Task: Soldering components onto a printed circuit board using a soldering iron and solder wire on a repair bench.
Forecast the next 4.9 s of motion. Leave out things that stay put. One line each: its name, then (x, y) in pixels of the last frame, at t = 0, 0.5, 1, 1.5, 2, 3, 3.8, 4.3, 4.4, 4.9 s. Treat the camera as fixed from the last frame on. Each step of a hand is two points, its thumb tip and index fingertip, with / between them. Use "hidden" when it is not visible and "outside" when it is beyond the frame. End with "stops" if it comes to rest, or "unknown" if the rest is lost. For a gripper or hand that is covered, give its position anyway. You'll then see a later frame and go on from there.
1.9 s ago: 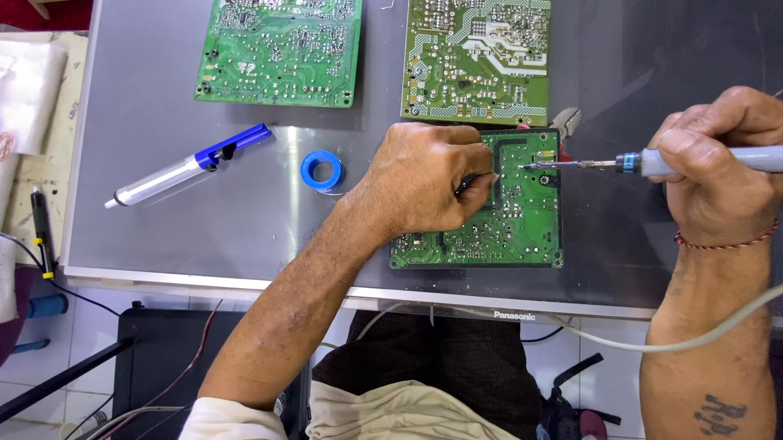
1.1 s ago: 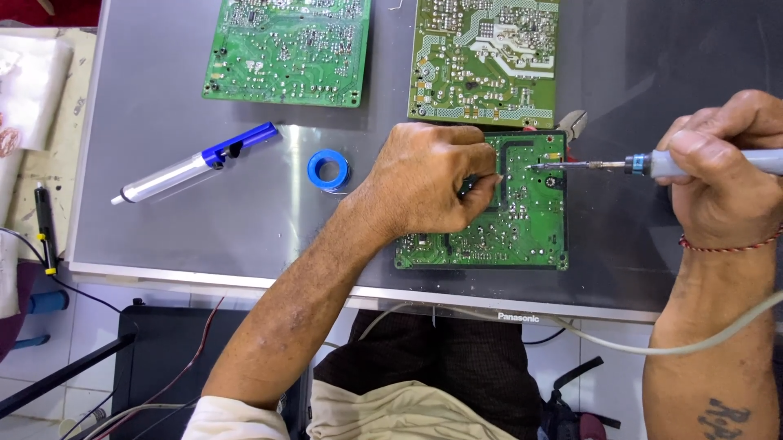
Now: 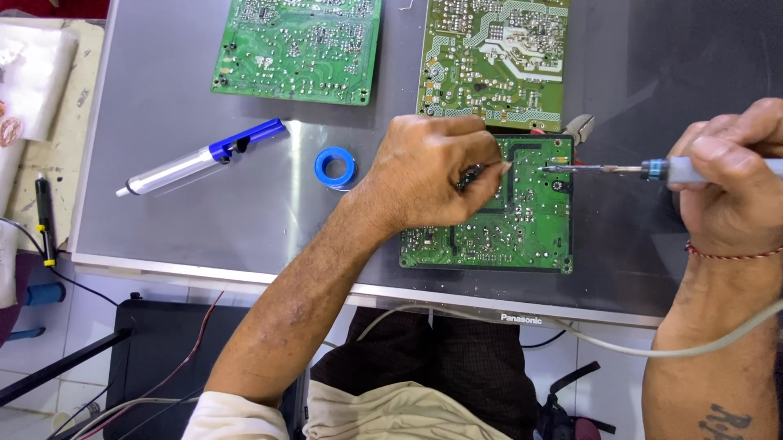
grey and blue soldering iron: (670, 170) (681, 157) (677, 136) (669, 130) (648, 147) (624, 180) (610, 184) stops
thin silver solder wire: (511, 164) (437, 168) (404, 230) (405, 231) (411, 193) (446, 204) (454, 204) stops
left hand: (497, 165)/(489, 171) (425, 177)/(421, 175) (394, 233)/(391, 217) (399, 238)/(396, 220) (404, 203)/(406, 191) (437, 201)/(437, 205) (443, 197)/(442, 203) stops
right hand: (704, 147)/(723, 159) (720, 141)/(743, 167) (709, 121)/(730, 133) (694, 115)/(700, 144) (658, 174)/(666, 132) (660, 157)/(637, 160) (637, 164)/(615, 162) stops

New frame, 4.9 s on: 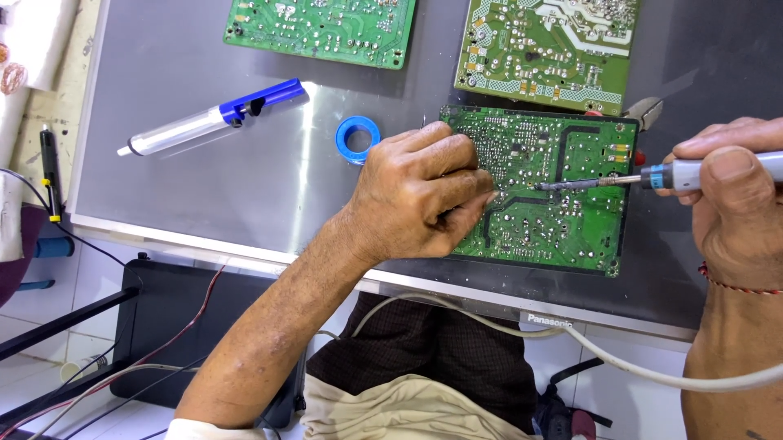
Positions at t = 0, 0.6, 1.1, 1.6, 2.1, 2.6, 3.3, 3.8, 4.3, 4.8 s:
grey and blue soldering iron: (670, 175) (669, 176) (691, 172) (683, 173) (683, 176) (681, 174) (682, 175) (703, 174) stops
thin silver solder wire: (497, 192) (500, 192) (491, 184) (496, 187) (517, 187) (512, 182) (511, 181) (513, 181) (520, 186) (515, 178)
left hand: (487, 184)/(484, 188) (488, 183)/(485, 189) (482, 175)/(479, 183) (491, 180)/(488, 185) (502, 179)/(502, 183) (497, 173)/(495, 182) (498, 172)/(496, 182) (504, 178)/(503, 178) (506, 172)/(502, 185) (505, 173)/(506, 174)
right hand: (715, 152)/(683, 150) (713, 155)/(680, 153) (745, 146)/(709, 149) (735, 148)/(698, 151) (735, 149)/(700, 154) (733, 151)/(695, 152) (734, 153)/(698, 153) (756, 149)/(721, 158) (753, 149)/(716, 152) (753, 145)/(718, 150)

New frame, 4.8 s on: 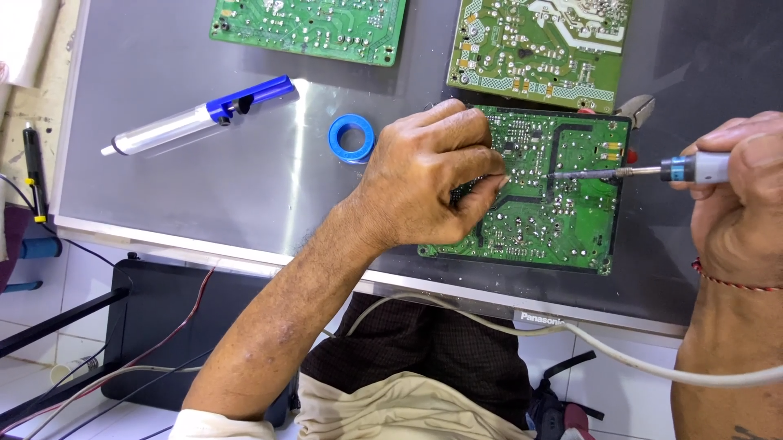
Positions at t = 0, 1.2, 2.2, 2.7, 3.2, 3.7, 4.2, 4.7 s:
grey and blue soldering iron: (690, 167) (684, 167) (696, 166) (692, 163) (676, 159) (668, 159) stops
thin silver solder wire: (508, 177) (508, 171) (505, 169) (504, 169) (496, 159) stops
left hand: (497, 172)/(499, 173) (500, 167)/(500, 169) (497, 164)/(497, 166) (489, 165)/(495, 169) (480, 159)/(488, 163) (474, 157)/(481, 164) (471, 159)/(478, 165) (478, 153)/(479, 165)
right hand: (742, 143)/(708, 148) (739, 138)/(705, 151) (753, 141)/(713, 149) (749, 138)/(711, 143) (738, 144)/(698, 137) (723, 149)/(690, 134) (719, 151)/(685, 133) (724, 150)/(691, 134)

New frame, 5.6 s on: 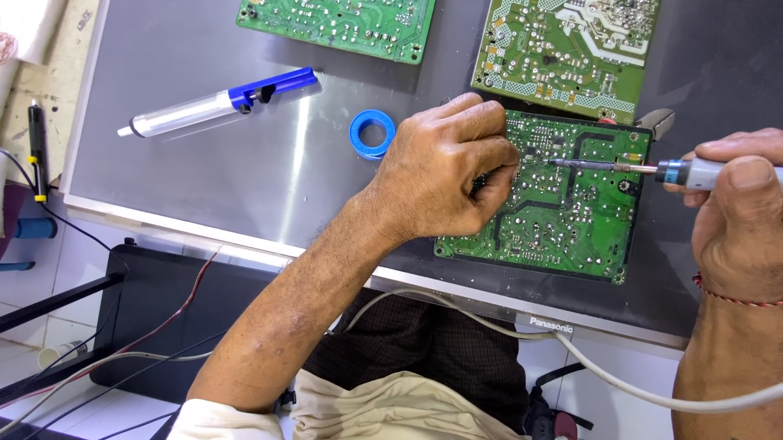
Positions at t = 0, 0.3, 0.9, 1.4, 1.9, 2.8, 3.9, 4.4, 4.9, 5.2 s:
grey and blue soldering iron: (685, 174) (684, 173) (683, 174) (684, 172) (689, 170) (674, 168) (677, 168) (727, 155) (697, 164) (667, 184)
thin silver solder wire: (521, 160) (522, 160) (523, 161) (520, 157) (519, 154) (519, 154) (521, 151) (515, 106) (466, 176) (460, 217)
left hand: (502, 157)/(507, 169) (502, 158)/(504, 171) (502, 160)/(508, 170) (502, 154)/(502, 165) (502, 152)/(504, 163) (502, 150)/(501, 166) (504, 146)/(507, 154) (500, 113)/(493, 116) (456, 187)/(452, 182) (457, 218)/(452, 213)
right hand: (743, 167)/(706, 149) (740, 169)/(706, 149) (744, 171)/(704, 153) (742, 166)/(707, 152) (743, 162)/(710, 150) (725, 167)/(698, 149) (736, 168)/(702, 145) outside/(746, 135) (755, 154)/(708, 138) (723, 175)/(682, 160)

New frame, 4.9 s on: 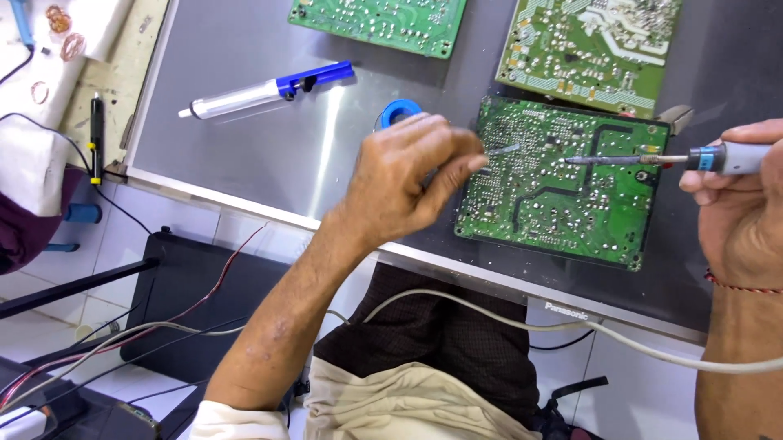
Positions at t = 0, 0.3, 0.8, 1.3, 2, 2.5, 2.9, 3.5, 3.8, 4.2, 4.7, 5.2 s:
grey and blue soldering iron: (718, 159) (687, 179) (652, 195) (649, 193) (642, 195) (645, 196) (645, 195) (645, 193) (646, 193) (645, 193) (653, 190) (639, 188)
thin silver solder wire: (488, 154) (481, 192) stops
left hand: (478, 162)/(474, 161) (478, 191)/(473, 189) (470, 178)/(468, 186) stops
right hand: (775, 148)/(730, 135) (743, 168)/(703, 157) (695, 196)/(670, 181) (695, 194)/(667, 176) (692, 196)/(659, 175) (692, 201)/(662, 172) (692, 199)/(662, 172) (692, 196)/(660, 171) (693, 195)/(660, 172) (694, 196)/(661, 172) (700, 188)/(668, 167) (680, 190)/(656, 165)

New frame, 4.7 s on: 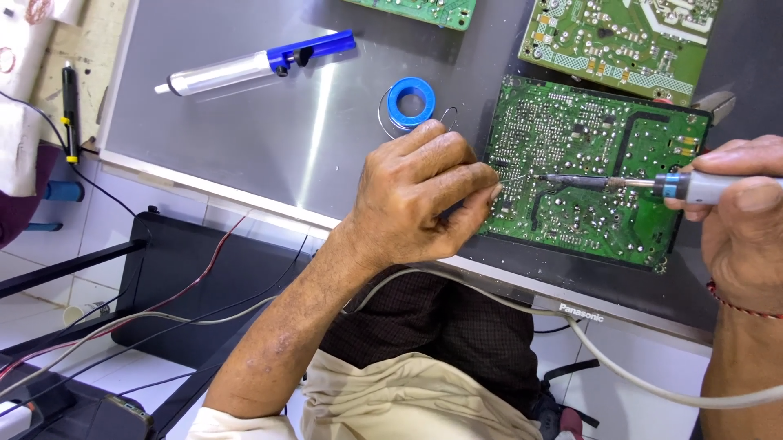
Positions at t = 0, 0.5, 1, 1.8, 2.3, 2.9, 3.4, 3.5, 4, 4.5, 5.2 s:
grey and blue soldering iron: (685, 187) (672, 186) stops
right hand: (742, 188)/(702, 162) (723, 192)/(691, 160) (724, 190)/(690, 161) (726, 190)/(693, 163) (731, 191)/(693, 164) (728, 194)/(691, 166) (725, 195)/(687, 168) (722, 195)/(689, 167) (725, 191)/(687, 167) (724, 190)/(688, 166) (731, 194)/(690, 167)

